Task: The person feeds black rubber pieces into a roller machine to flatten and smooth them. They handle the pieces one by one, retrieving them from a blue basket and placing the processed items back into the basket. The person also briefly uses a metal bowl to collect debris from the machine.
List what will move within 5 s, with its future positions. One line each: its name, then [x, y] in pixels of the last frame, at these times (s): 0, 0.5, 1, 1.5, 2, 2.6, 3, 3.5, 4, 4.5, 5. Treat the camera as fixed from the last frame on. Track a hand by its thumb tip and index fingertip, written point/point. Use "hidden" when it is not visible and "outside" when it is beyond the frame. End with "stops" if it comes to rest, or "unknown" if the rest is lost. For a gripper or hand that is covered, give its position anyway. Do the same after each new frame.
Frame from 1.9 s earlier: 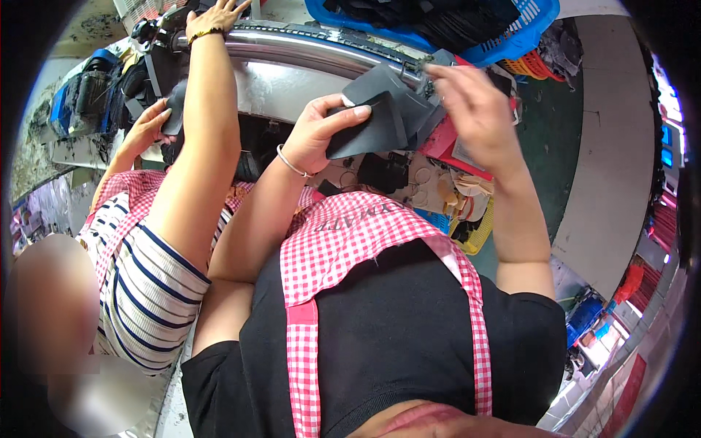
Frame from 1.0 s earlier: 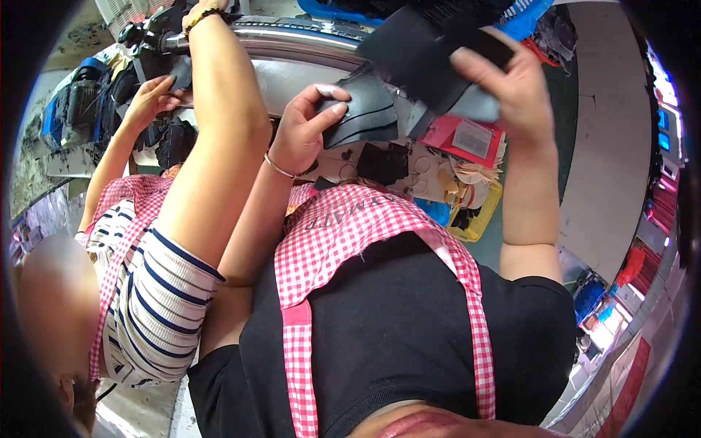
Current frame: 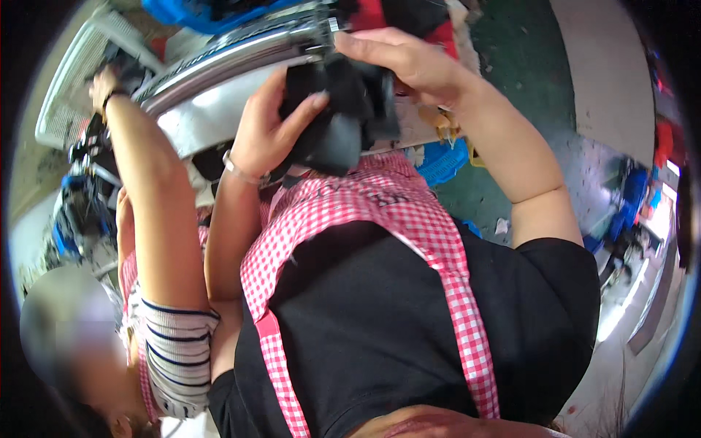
bunch of dark grey rubber pieces: [340, 112] [412, 157] [478, 115] [466, 119] [465, 146] stops
stack of black rubber pieces: hidden hidden [352, 128] [358, 131] [362, 136] [348, 131] [269, 133] [265, 155] [268, 142] [273, 143] [274, 125]
left hand: [322, 101]/[311, 79] [382, 149]/[376, 118] [330, 149]/[312, 115] [348, 153]/[344, 110] [352, 151]/[353, 115] [318, 127]/[322, 109] [256, 134]/[259, 124] [250, 141]/[245, 134] [252, 132]/[249, 128] [252, 128]/[252, 134] [254, 126]/[249, 128]
right hand: [331, 67]/[326, 71] [382, 185]/[367, 150] [472, 115]/[478, 113] [476, 124]/[481, 120] [422, 125]/[420, 117] [371, 112]/[353, 93] [286, 84]/[260, 63] [252, 52]/[254, 52] [252, 32]/[252, 35] [241, 21]/[250, 33] [236, 20]/[243, 34]

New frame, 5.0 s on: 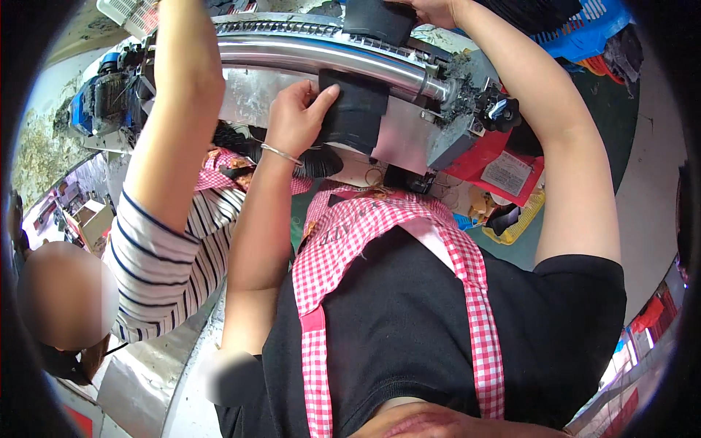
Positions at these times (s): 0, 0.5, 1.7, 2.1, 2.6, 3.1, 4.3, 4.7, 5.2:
stack of black rubber pieces: [353, 109] [378, 22] hidden hidden hidden hidden hidden hidden hidden
stack of black rubber pieces: [406, 180] [406, 180] [431, 178] [422, 176] [394, 190] [326, 131] [344, 116] [351, 116] [351, 111]
left hand: [333, 100]/[325, 98] [338, 95]/[329, 91] [405, 172]/[404, 149] [401, 174]/[413, 159] [387, 189]/[391, 166] [319, 110]/[321, 112] [341, 93]/[333, 95] [341, 97]/[336, 100] [343, 87]/[332, 93]
right hand: outside/[366, 8] outside/[369, 7] [634, 151]/[657, 140] [502, 203]/[505, 195] [403, 192]/[410, 168] [360, 9]/outside [364, 10]/[365, 14] [363, 11]/[364, 16] [361, 4]/[363, 13]

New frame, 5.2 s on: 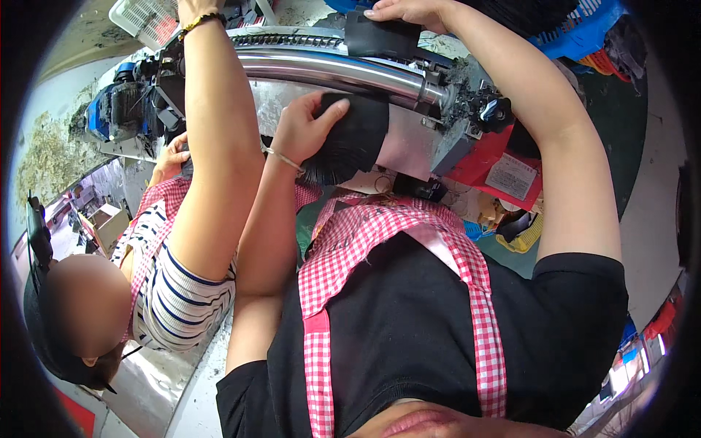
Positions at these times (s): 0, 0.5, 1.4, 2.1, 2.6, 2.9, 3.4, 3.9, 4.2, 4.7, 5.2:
stack of black rubber pieces: [354, 134] [356, 132] [377, 36] [382, 31] [389, 31] [373, 32] hidden hidden hidden hidden hidden
stack of black rubber pieces: [418, 187] [418, 187] [418, 187] [418, 187] [418, 187] [418, 187] [418, 187] [432, 189] [430, 189] [430, 219] [347, 161]
left hand: [348, 106]/[339, 111] [351, 109]/[338, 108] [350, 108]/[345, 109] [347, 75]/[341, 56] [380, 11]/outside [362, 23]/outside [381, 199]/[387, 188] [413, 193]/[420, 163] [412, 188]/[424, 166] [417, 208]/[427, 181] [334, 148]/[329, 145]
right hand: [364, 17]/[368, 26] [361, 14]/[365, 27] [363, 9]/[369, 23] [372, 8]/[375, 20] [371, 11]/[369, 20] [379, 29]/[373, 19] outside [628, 172]/[637, 147] [493, 224]/[495, 214] [444, 215]/[461, 189] [414, 101]/[407, 48]

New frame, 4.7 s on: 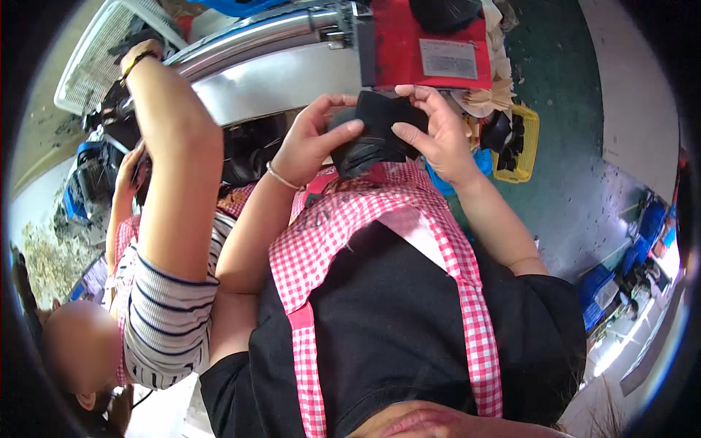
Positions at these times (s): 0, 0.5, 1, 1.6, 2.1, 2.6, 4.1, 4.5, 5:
pile of black rubber pieces: [445, 13] [445, 13] [445, 13] [445, 13] [445, 13] [445, 13] outside [440, 5] outside
stack of black rubber pieces: [375, 134] [276, 125] [260, 110] [265, 95] [263, 14] outside hidden hidden hidden
left hand: [361, 136]/[361, 108] [263, 124]/[260, 126] [255, 98]/[253, 104] [258, 90]/[256, 94] [255, 83]/[248, 100] [282, 119]/[275, 117] [322, 137]/[316, 125] [328, 129]/[324, 117] [329, 130]/[323, 119]
right hand: [392, 128]/[395, 95] [279, 19]/outside [266, 25]/[266, 26] [265, 10]/[268, 18] outside/[257, 14] outside [424, 21]/outside [454, 22]/[458, 16] [458, 8]/[458, 12]

